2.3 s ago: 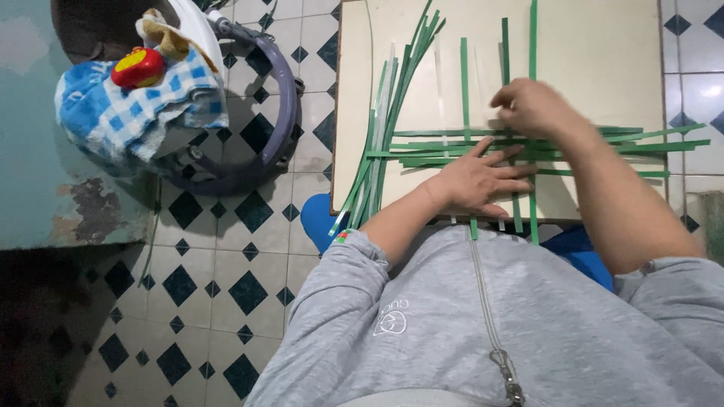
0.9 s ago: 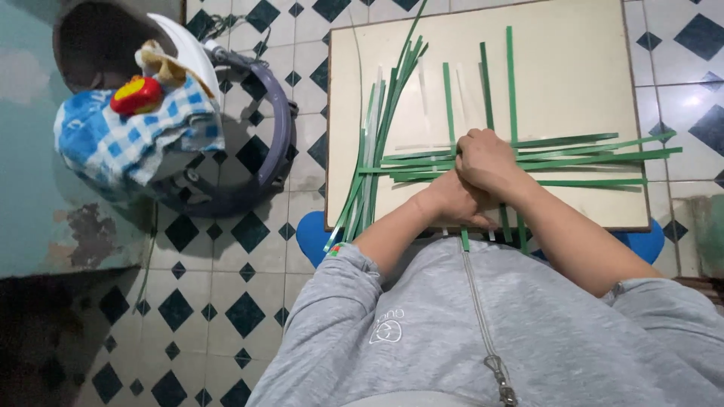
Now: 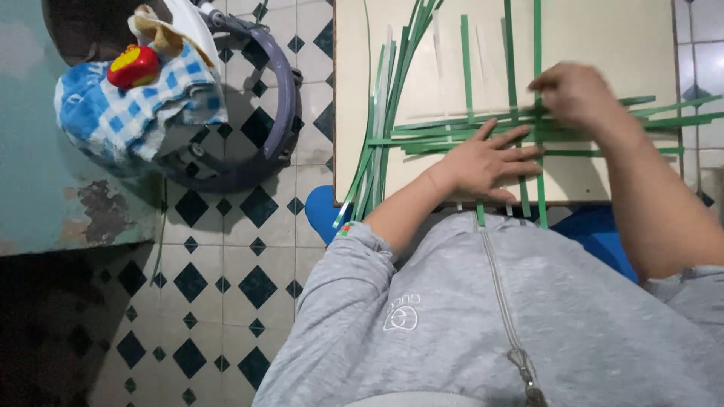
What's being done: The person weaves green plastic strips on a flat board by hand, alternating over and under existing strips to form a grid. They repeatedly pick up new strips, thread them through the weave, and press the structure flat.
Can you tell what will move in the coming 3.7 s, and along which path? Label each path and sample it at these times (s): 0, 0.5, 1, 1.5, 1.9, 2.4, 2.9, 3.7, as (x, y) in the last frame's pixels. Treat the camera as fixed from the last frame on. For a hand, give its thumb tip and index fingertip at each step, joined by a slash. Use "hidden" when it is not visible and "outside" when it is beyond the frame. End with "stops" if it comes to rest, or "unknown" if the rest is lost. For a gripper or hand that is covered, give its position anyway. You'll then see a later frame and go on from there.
left hand: (518, 204)/(544, 167) (519, 203)/(540, 169) (518, 206)/(541, 170) (527, 211)/(524, 180) (518, 206)/(532, 173) (515, 202)/(536, 171) (512, 209)/(535, 177) (509, 213)/(537, 181)
right hand: (541, 95)/(528, 87) (499, 116)/(485, 116) (550, 109)/(542, 109) (484, 117)/(476, 117) (499, 119)/(481, 115) unknown

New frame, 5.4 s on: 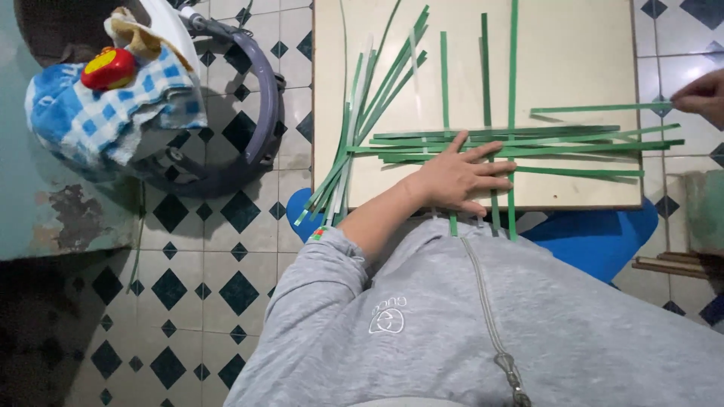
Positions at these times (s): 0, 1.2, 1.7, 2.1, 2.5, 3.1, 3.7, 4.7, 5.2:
green plastic strip: (654, 106) (608, 117) (602, 106) (588, 116) (578, 111) (558, 119) (543, 120) (486, 112) (499, 118)
right hand: (663, 100)/(663, 96) (549, 117)/(542, 105) (532, 112)/(524, 113) (522, 117)/(512, 116) (470, 120)/(469, 116) (471, 122)/(476, 120) (437, 123)/(438, 119) (465, 102)/(459, 93) (468, 124)/(459, 121)

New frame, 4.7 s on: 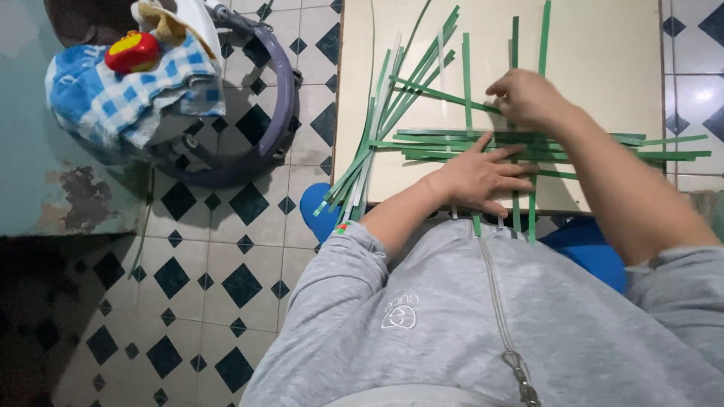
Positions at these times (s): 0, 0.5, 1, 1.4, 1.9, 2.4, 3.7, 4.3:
green plastic strip: (515, 113) (525, 120) stops
left hand: (507, 218)/(533, 189) (509, 217)/(533, 190) (507, 218)/(532, 188) (509, 221)/(534, 190) (502, 214)/(519, 193) (503, 215)/(532, 192) stops
right hand: (491, 104)/(484, 94) (491, 126)/(482, 123) (495, 127)/(485, 127) (497, 127)/(491, 129) (387, 113)/(391, 115) (395, 111)/(400, 114) (390, 110)/(394, 116) (398, 117)/(402, 113)

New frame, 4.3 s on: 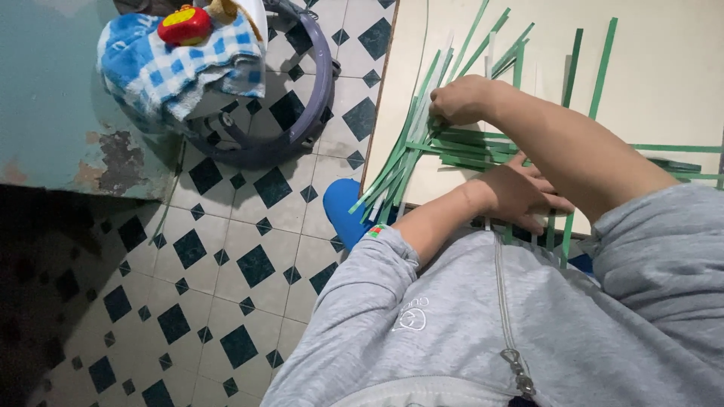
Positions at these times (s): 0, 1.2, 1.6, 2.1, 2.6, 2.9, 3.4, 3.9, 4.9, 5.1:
green plastic strip: (439, 106) outside outside outside (711, 145) (720, 140) (695, 127) (671, 141) (657, 150) (656, 134)
right hand: (441, 120)/(446, 117) outside outside outside (668, 130)/(677, 116) (579, 134)/(586, 132) (556, 132)/(561, 128) (548, 117)/(559, 110) (528, 113)/(537, 107) (529, 115)/(530, 114)

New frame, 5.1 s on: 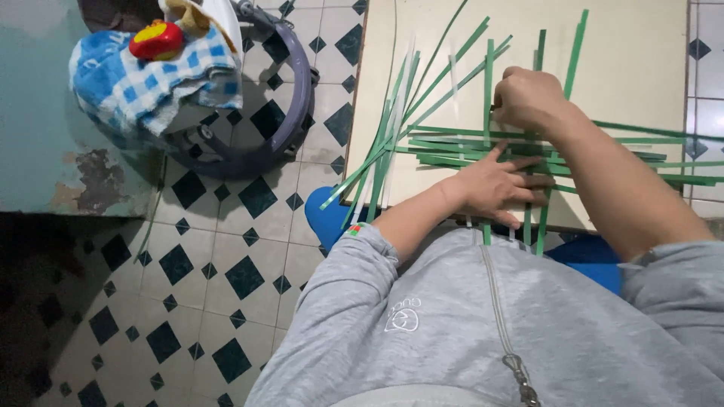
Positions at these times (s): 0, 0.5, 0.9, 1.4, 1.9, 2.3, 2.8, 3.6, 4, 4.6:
green plastic strip: (617, 127) (615, 113) (598, 105) (580, 112) (573, 112) (570, 104) (517, 104) (533, 136) (542, 140) (546, 138)
right hand: (498, 113)/(500, 112) (508, 115)/(507, 112) (490, 122)/(489, 119) (484, 93)/(488, 97) (477, 91)/(486, 97) (459, 102)/(464, 103) (421, 106)/(422, 115) (520, 137)/(506, 127) (501, 120)/(494, 116) (463, 141)/(469, 137)

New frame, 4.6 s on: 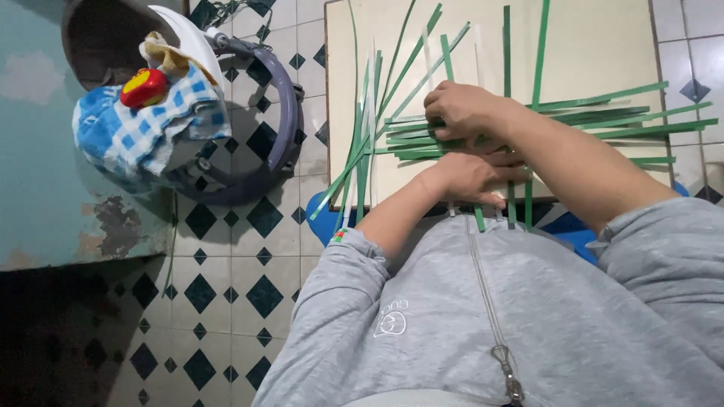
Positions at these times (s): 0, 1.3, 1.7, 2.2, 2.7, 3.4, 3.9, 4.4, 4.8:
left hand: (509, 210)/(536, 176) (450, 172)/(458, 102) (433, 161)/(442, 93) (436, 160)/(446, 131) (439, 165)/(446, 139) (436, 168)/(451, 132) (440, 169)/(452, 123) (457, 180)/(469, 118) (465, 180)/(485, 111)
right hand: (436, 132)/(441, 126) (541, 154)/(535, 96) (538, 171)/(519, 99) (545, 166)/(529, 105) (545, 169)/(519, 109) stops

